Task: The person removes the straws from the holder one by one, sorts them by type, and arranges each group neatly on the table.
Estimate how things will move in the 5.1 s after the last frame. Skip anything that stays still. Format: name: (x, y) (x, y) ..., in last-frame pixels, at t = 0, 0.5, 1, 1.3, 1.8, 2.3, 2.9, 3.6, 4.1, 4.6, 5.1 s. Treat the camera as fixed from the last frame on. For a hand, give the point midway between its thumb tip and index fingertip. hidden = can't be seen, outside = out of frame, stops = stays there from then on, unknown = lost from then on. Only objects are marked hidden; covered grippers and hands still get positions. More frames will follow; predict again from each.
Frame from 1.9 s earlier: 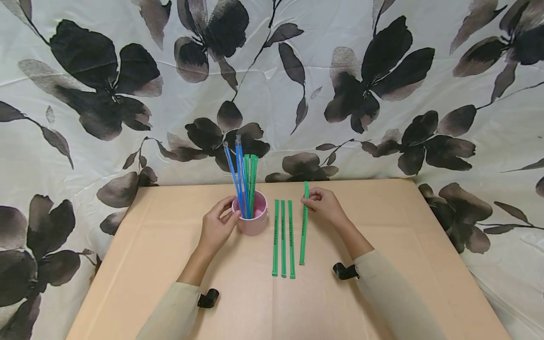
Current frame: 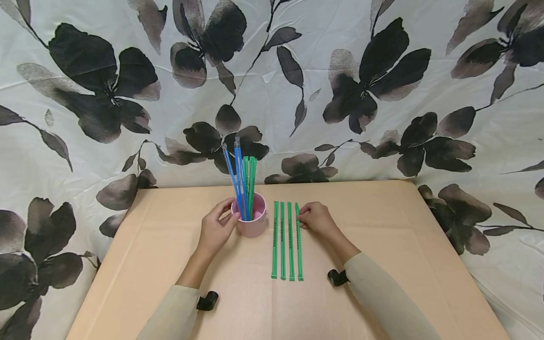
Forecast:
green wrapped straw: (252, 189) (252, 189) (252, 189) (252, 189) (252, 189) (252, 189) (252, 189) (255, 188) (259, 183) (271, 171) (289, 169)
right hand: (296, 218) (297, 213) (298, 212) (298, 211) (292, 204) (275, 192) (254, 180) (253, 177) (259, 170) (272, 153) (295, 149)

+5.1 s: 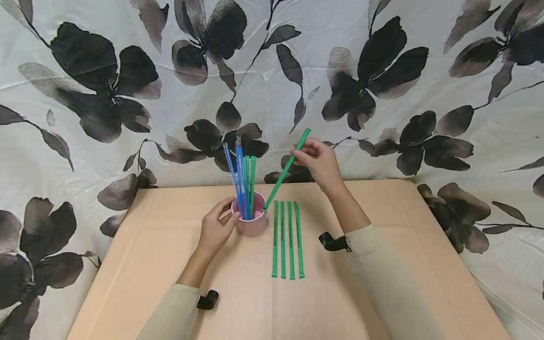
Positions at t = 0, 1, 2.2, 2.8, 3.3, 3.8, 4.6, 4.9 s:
green wrapped straw: (286, 169) (314, 199) (309, 230) (307, 237) (307, 242) (305, 246) (302, 253) (302, 253)
right hand: (293, 149) (314, 177) (305, 207) (303, 215) (302, 220) (303, 222) (305, 214) (295, 201)

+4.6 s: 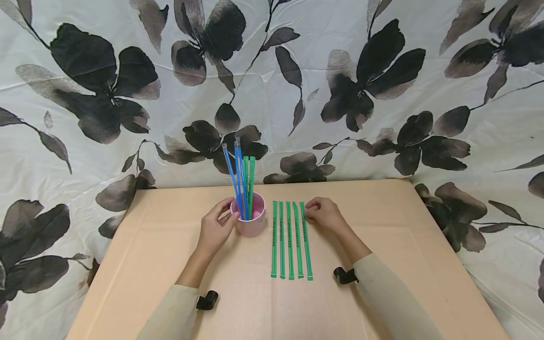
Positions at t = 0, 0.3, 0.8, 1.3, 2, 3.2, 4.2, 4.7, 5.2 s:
green wrapped straw: (251, 188) (251, 188) (251, 188) (251, 188) (250, 188) (265, 168) (317, 185) (321, 214) (316, 234)
right hand: (304, 210) (293, 198) (269, 185) (251, 180) (245, 174) (264, 148) (319, 162) (319, 187) (315, 207)

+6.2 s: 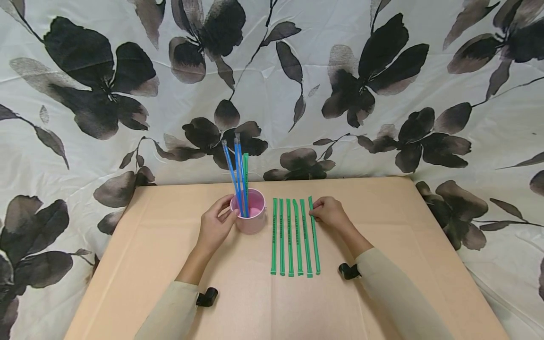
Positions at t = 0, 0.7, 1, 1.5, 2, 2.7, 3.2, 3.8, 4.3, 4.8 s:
green wrapped straw: (246, 184) (246, 184) (246, 184) (246, 184) (246, 184) (247, 182) (253, 175) (265, 168) (280, 160) (311, 180)
right hand: (311, 212) (312, 212) (312, 208) (287, 193) (254, 179) (245, 167) (249, 161) (264, 148) (284, 140) (316, 159)

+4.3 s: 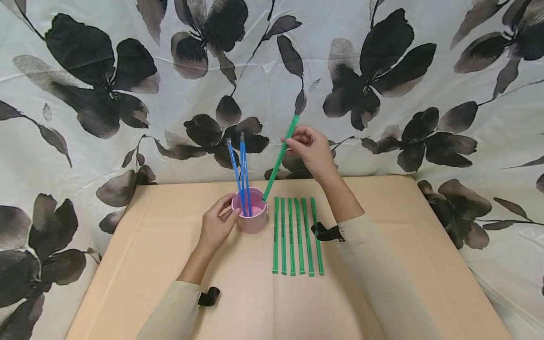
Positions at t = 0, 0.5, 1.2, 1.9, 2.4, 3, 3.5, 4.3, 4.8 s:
green wrapped straw: (280, 158) (308, 180) (336, 204) (330, 224) (331, 231) (331, 240) (330, 243) (329, 246) (330, 222)
right hand: (285, 137) (317, 158) (330, 178) (324, 199) (323, 207) (323, 216) (323, 217) (325, 215) (302, 197)

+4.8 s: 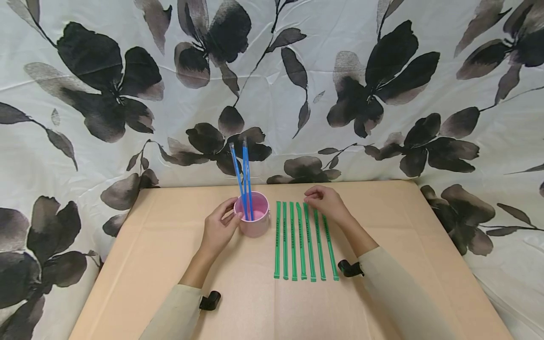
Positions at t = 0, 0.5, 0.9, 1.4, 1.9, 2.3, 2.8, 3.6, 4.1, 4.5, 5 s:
blue wrapped straw: (249, 180) (249, 180) (249, 180) (249, 180) (254, 177) (262, 172) (276, 157) (318, 157) (334, 185) (343, 203) (343, 228)
right hand: (304, 198) (275, 183) (256, 175) (245, 171) (249, 168) (259, 158) (277, 138) (318, 141) (335, 164) (339, 181) (336, 204)

